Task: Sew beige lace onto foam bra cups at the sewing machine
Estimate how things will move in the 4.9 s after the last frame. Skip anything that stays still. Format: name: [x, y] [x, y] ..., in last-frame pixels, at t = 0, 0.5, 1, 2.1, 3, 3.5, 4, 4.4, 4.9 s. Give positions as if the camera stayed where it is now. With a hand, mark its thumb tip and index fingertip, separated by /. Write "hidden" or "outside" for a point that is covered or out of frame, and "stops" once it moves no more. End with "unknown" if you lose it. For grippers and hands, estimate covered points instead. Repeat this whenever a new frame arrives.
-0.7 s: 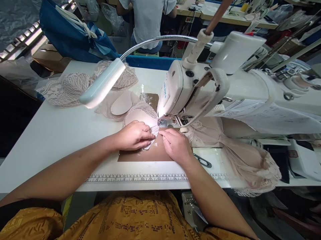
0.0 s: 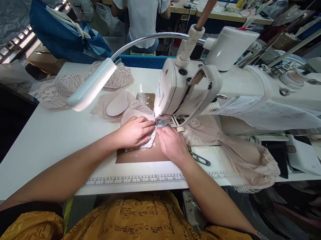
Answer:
beige lace and foam bra cup: [139, 125] [139, 123] [138, 121] [138, 115] [136, 115] [140, 138] [140, 135] [138, 130] [138, 129]
left hand: [152, 137]/[156, 128] [151, 138]/[156, 131] [152, 137]/[155, 126] [151, 134]/[156, 130] [149, 132]/[150, 120] [153, 141]/[155, 131] [151, 140]/[155, 129] [149, 138]/[146, 143] [152, 142]/[150, 141]
right hand: [162, 136]/[155, 131] [161, 139]/[155, 139] [162, 139]/[155, 135] [162, 136]/[155, 133] [161, 135]/[155, 128] [163, 135]/[157, 131] [162, 137]/[156, 133] [165, 137]/[156, 131] [155, 136]/[153, 137]

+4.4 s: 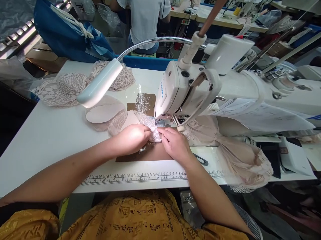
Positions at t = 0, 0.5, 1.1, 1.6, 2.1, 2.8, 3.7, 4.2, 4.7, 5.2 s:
beige lace and foam bra cup: [139, 129] [139, 128] [138, 127] [138, 127] [138, 127] [138, 122] [133, 116] [128, 118] [131, 153] [131, 153]
black thread snips: [200, 160] [200, 160] [200, 160] [200, 160] [200, 160] [200, 160] [200, 160] [200, 160] [189, 158] [194, 157]
left hand: [150, 137]/[146, 142] [153, 141]/[150, 140] [152, 143]/[151, 143] [152, 139]/[147, 143] [154, 143]/[156, 135] [152, 137]/[156, 129] [146, 127]/[151, 122] [141, 124]/[145, 121] [135, 167]/[146, 161] [134, 136]/[138, 129]
right hand: [165, 136]/[157, 131] [156, 135]/[153, 136] [156, 140]/[157, 144] [156, 138]/[156, 143] [158, 142]/[160, 148] [158, 139]/[155, 140] [156, 137]/[152, 131] [163, 143]/[158, 141] [194, 164]/[187, 154] [195, 163]/[186, 150]

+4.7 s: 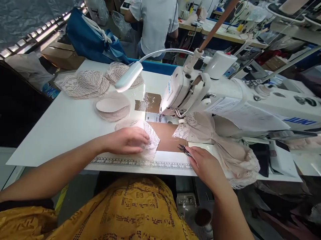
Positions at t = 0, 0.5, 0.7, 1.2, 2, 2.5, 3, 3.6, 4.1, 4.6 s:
beige lace and foam bra cup: [139, 139] [137, 141] [136, 143] [135, 145] [137, 150] [137, 153] [138, 154] [138, 154] [142, 153] [145, 156]
black thread snips: [187, 152] [191, 151] [187, 148] [174, 142] [152, 132] [152, 134] [153, 134] [153, 134] [157, 132] [159, 136]
left hand: [142, 150]/[151, 147] [141, 126]/[144, 121] [143, 129]/[141, 129] [143, 128]/[145, 132] [147, 133]/[144, 138] [147, 136]/[138, 140] [148, 137]/[137, 138] [149, 139]/[140, 141] [134, 137]/[142, 133] unknown
right hand: [191, 157]/[185, 148] [192, 154]/[185, 144] [176, 145]/[169, 136] [156, 131]/[152, 125] [149, 134]/[145, 130] [148, 137]/[145, 133] [150, 135]/[148, 133] [149, 134]/[148, 134] [152, 135]/[152, 136] [151, 138]/[152, 141]

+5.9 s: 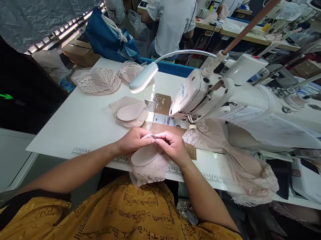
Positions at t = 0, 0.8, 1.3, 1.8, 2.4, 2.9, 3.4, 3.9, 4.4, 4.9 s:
beige lace and foam bra cup: [149, 160] [149, 161] [148, 156] [171, 163] [169, 168] stops
beige lace and foam bra cup: [129, 112] [129, 112] [129, 115] [133, 137] [132, 142] [134, 148] [135, 150] [138, 149] [134, 143] [136, 145]
black thread snips: [157, 138] [156, 139] [146, 151] [175, 137] [158, 129] [161, 129] [157, 133] [163, 131] [160, 131] [163, 129]
left hand: [157, 140]/[143, 143] [157, 143]/[147, 147] [142, 114]/[143, 104] [144, 120]/[143, 121] [150, 134]/[155, 125] [153, 134]/[151, 136] [154, 137]/[148, 138] [139, 138]/[138, 136] [147, 130]/[146, 129] [152, 134]/[151, 135]
right hand: [156, 140]/[153, 138] [154, 141]/[151, 140] [151, 153]/[143, 148] [168, 139]/[165, 134] [151, 133]/[154, 136] [162, 128]/[155, 125] [153, 134]/[153, 132] [155, 133]/[156, 134] [151, 133]/[153, 131] [157, 129]/[155, 126]

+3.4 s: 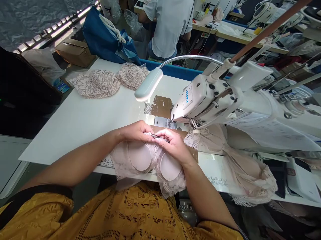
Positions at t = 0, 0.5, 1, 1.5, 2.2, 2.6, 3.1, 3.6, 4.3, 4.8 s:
beige lace and foam bra cup: [138, 156] [140, 155] [137, 149] [138, 151] [139, 151] [139, 153] [144, 152] [154, 147] [153, 132] [154, 129]
black thread snips: [160, 137] [165, 135] [162, 135] [165, 133] [158, 135] [158, 135] [166, 134] [180, 139] [170, 139] [170, 139]
left hand: [156, 142]/[151, 143] [141, 144]/[140, 141] [149, 135]/[148, 134] [155, 139]/[153, 140] [157, 138]/[157, 139] [158, 140]/[151, 143] [154, 136]/[153, 137] [160, 145]/[162, 137] [158, 134]/[167, 127] [160, 132]/[168, 127]
right hand: [156, 139]/[155, 137] [157, 138]/[158, 138] [154, 138]/[155, 136] [159, 134]/[157, 131] [156, 138]/[155, 134] [156, 138]/[156, 136] [159, 137]/[162, 135] [173, 137]/[176, 142] [173, 140]/[167, 131] [170, 141]/[167, 132]

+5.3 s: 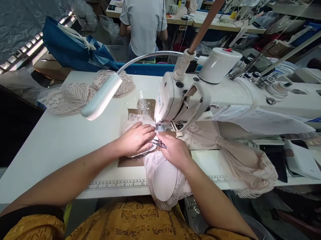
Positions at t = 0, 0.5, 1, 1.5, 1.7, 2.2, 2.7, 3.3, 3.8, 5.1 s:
beige lace and foam bra cup: [166, 181] [166, 181] [166, 181] [166, 181] [166, 181] [165, 178] hidden hidden hidden [125, 218]
beige lace and foam bra cup: [139, 136] [139, 135] [139, 132] [139, 129] [138, 128] [131, 131] [82, 137] hidden hidden hidden
black thread snips: [159, 144] [160, 144] [160, 144] [159, 145] [168, 144] [177, 158] [116, 120] [153, 146] [241, 154] hidden
left hand: [153, 144]/[156, 134] [152, 142]/[157, 135] [151, 138]/[157, 133] [150, 136]/[155, 131] [148, 134]/[154, 128] [138, 138]/[141, 133] [77, 127]/[76, 129] [89, 132]/[93, 120] [157, 181]/[163, 173] [101, 205]/[117, 193]
right hand: [161, 146]/[156, 136] [161, 145]/[155, 137] [161, 146]/[155, 136] [161, 146]/[155, 136] [163, 145]/[160, 137] [169, 158]/[174, 163] [109, 121]/[108, 121] [153, 144]/[149, 141] [240, 155]/[239, 148] [191, 164]/[183, 157]

